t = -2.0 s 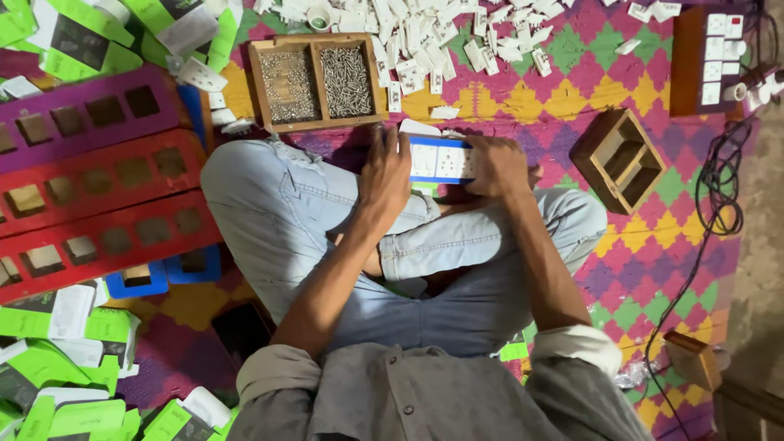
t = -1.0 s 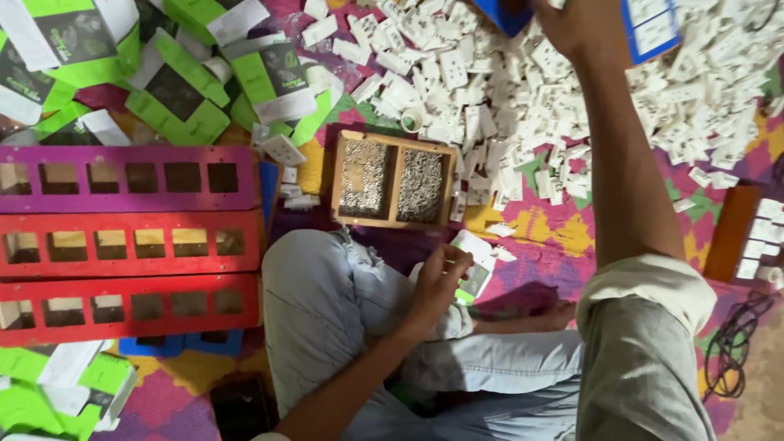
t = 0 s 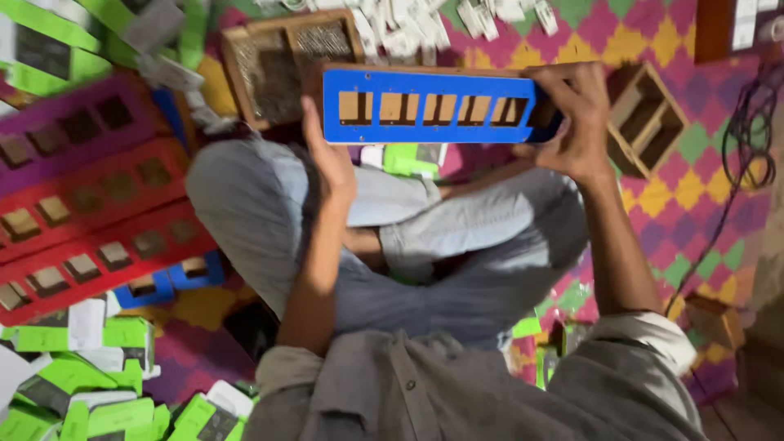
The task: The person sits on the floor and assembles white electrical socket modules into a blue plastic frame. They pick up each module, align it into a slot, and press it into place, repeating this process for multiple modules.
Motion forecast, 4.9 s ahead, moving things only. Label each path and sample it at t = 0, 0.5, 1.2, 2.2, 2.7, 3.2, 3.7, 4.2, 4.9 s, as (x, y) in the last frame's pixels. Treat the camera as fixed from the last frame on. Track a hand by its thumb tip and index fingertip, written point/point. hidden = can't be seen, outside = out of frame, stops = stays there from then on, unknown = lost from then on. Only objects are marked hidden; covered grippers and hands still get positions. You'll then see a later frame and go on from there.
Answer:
blue plastic frame with six slots: (439, 108) (449, 136) (449, 139) (448, 138) (454, 133) (455, 132) (459, 139) (444, 122) (461, 142)
long wooden switchboard box: (459, 71) (436, 139) (439, 136) (454, 140) stops
white socket module: hidden hidden hidden hidden hidden (520, 13) (408, 151) (393, 138) (419, 149)
left hand: (305, 108)/(323, 86) (391, 137)/(371, 135) (395, 120)/(409, 109) (408, 133)/(408, 125) (416, 140)/(418, 133) (392, 119)/(412, 117) (388, 120)/(410, 123) (394, 126)/(395, 105) (420, 137)/(419, 125)
right hand: (515, 143)/(531, 74) (515, 149)/(508, 98) (495, 170)/(495, 107) (516, 14)/outside unknown

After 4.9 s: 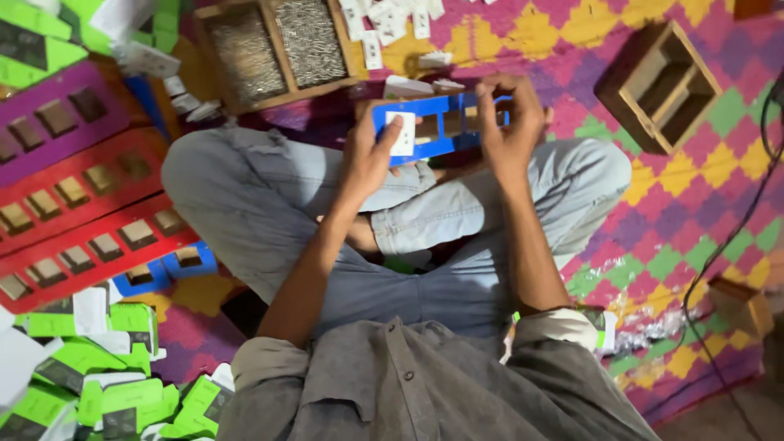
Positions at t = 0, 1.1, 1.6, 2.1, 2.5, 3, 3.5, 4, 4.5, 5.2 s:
blue plastic frame with six slots: (442, 125) (456, 120) (455, 119) (442, 123) (451, 120) (454, 124) (454, 124) (457, 123) stops
white socket module: (399, 134) (416, 135) (416, 136) (403, 132) (394, 134) (400, 137) (400, 136) (403, 139) (402, 140) (399, 133)
left hand: (399, 121)/(398, 107) (417, 123)/(406, 109) (415, 126)/(408, 113) (397, 116)/(401, 105) (381, 115)/(393, 107) (383, 117)/(393, 107) (389, 117)/(395, 106) (391, 117)/(399, 108) (391, 120)/(398, 111) (385, 115)/(397, 109)
right hand: (482, 87)/(487, 85) (329, 49)/(322, 34) (314, 34)/(321, 28) (441, 80)/(443, 79) (419, 117)/(413, 113) (413, 120)/(411, 113) (413, 119)/(411, 112) (417, 122)/(416, 117) (412, 129)/(417, 121) (415, 115)/(433, 82)

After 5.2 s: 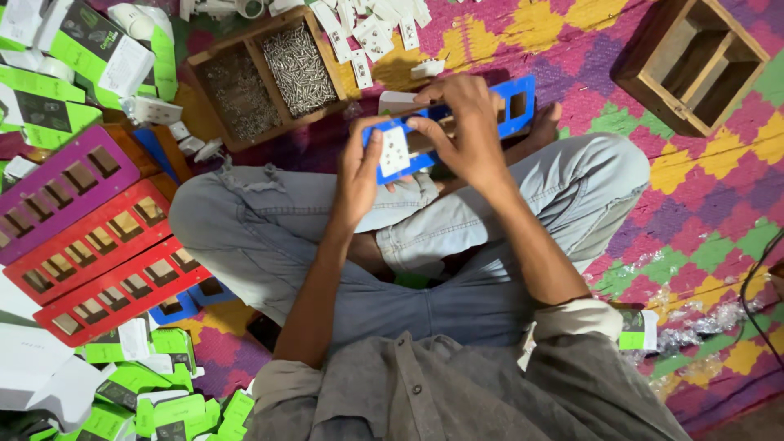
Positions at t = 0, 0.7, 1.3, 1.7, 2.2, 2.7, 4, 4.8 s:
blue plastic frame with six slots: (451, 129) (484, 118) (515, 116) (72, 197) (33, 213) (109, 136) (332, 87) (332, 92)
white socket module: (393, 151) (390, 124) (402, 135) (212, 176) (183, 186) (245, 163) (376, 161) (374, 163)
left hand: (375, 135)/(389, 125) (419, 164)/(382, 108) (441, 166)/(382, 110) (164, 219)/(186, 149) (132, 246)/(158, 148) (182, 199)/(234, 122) (316, 143)/(360, 118) (312, 142)/(367, 120)
right hand: (404, 133)/(418, 98) (429, 156)/(417, 100) (446, 169)/(428, 135) (372, 141)/(372, 133) (262, 82)/(247, 72) (280, 75)/(275, 67) (397, 166)/(402, 162) (396, 168)/(395, 154)

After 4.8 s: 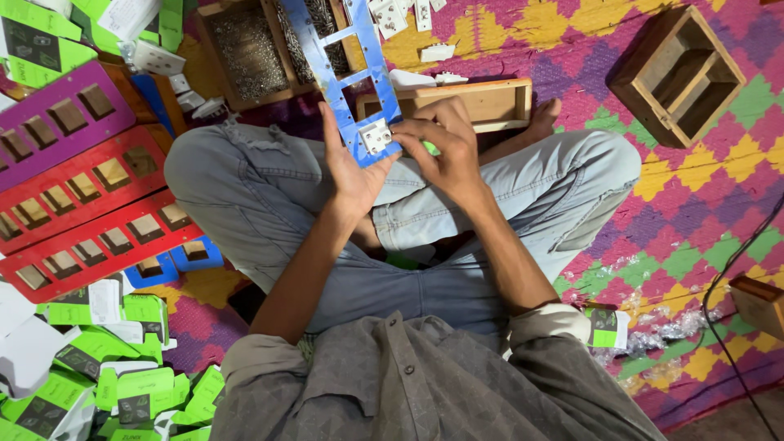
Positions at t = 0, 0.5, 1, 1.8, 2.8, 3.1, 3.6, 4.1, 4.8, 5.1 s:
blue plastic frame with six slots: (342, 59) (341, 59) (335, 54) (333, 60) (329, 59) (330, 59) (333, 62) (325, 59) stops
left hand: (317, 107)/(373, 92) (318, 106)/(364, 88) (318, 108)/(363, 88) (315, 109)/(360, 89) (308, 105)/(366, 89) (310, 107)/(362, 86) (314, 111)/(356, 90) (304, 112)/(352, 89) (308, 113)/(358, 91) (307, 112)/(363, 92)
right hand: (398, 141)/(400, 125) (398, 139)/(399, 123) (397, 136)/(399, 121) (394, 135)/(398, 122) (387, 150)/(394, 129) (392, 141)/(394, 122) (389, 137)/(391, 124) (384, 161)/(392, 132) (392, 155)/(395, 125) (391, 154)/(396, 123)

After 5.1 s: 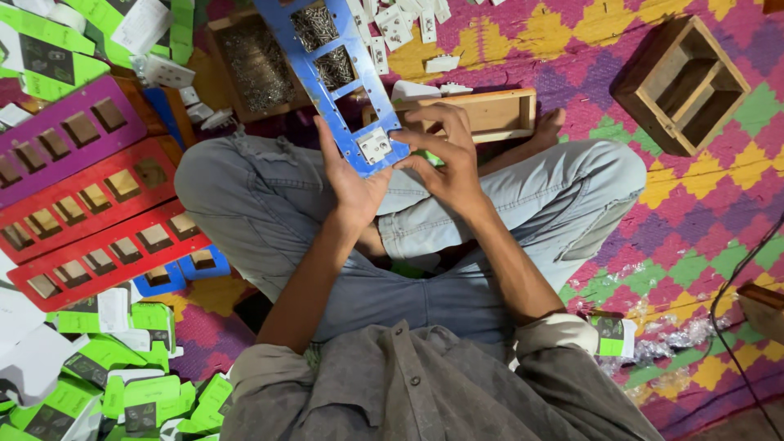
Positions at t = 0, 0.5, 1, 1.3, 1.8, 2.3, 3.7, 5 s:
blue plastic frame with six slots: (332, 67) (332, 69) (330, 67) (331, 67) (335, 68) (336, 70) (455, 57) (443, 48)
white socket module: (375, 146) (375, 145) (373, 144) (373, 143) (374, 144) (376, 145) (405, 136) (431, 185)
left hand: (313, 124)/(369, 104) (314, 122)/(364, 98) (312, 121)/(362, 97) (314, 123)/(361, 98) (316, 124)/(364, 101) (317, 123)/(370, 102) (437, 157)/(390, 114) (438, 177)/(418, 124)
right hand: (396, 165)/(402, 135) (396, 162)/(404, 137) (396, 162)/(395, 134) (397, 160)/(403, 144) (398, 160)/(400, 138) (400, 160)/(399, 133) (438, 114)/(430, 92) (328, 71)/(317, 51)

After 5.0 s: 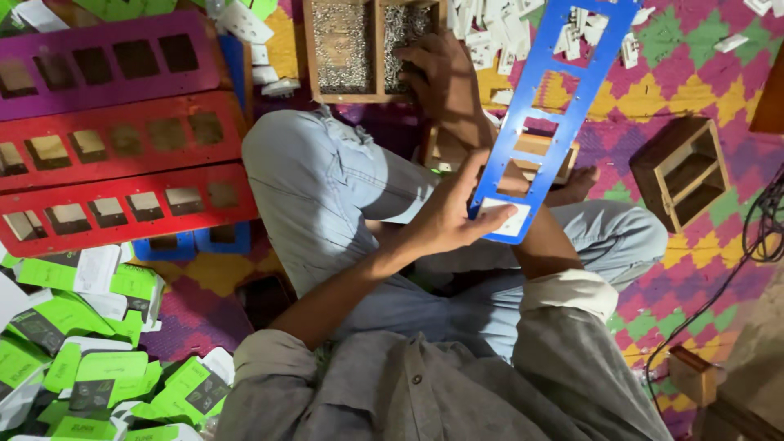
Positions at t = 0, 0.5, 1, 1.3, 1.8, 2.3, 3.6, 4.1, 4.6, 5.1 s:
blue plastic frame with six slots: (557, 98) (547, 90) (524, 86) (489, 85) (476, 92) (477, 94) (456, 74) (439, 160) (425, 178) (348, 226)
white socket module: (503, 218) (498, 213) (490, 200) (475, 187) (467, 181) (468, 178) (478, 165) (518, 234) (409, 95) (324, 167)
left hand: (512, 213)/(507, 158) (508, 208)/(500, 149) (499, 194)/(487, 141) (481, 178)/(468, 125) (475, 169)/(461, 120) (475, 169)/(463, 122) (464, 197)/(462, 143) (495, 264)/(552, 227) (352, 116)/(438, 98) (275, 193)/(369, 168)
right hand: (404, 75)/(402, 53) (406, 74)/(403, 66) (441, 74)/(447, 75) (525, 82)/(522, 76) (538, 150)/(554, 167) (522, 158)/(515, 155) (506, 154)/(492, 141) (524, 207)/(507, 194) (543, 135)/(528, 138) (388, 92)/(384, 80)

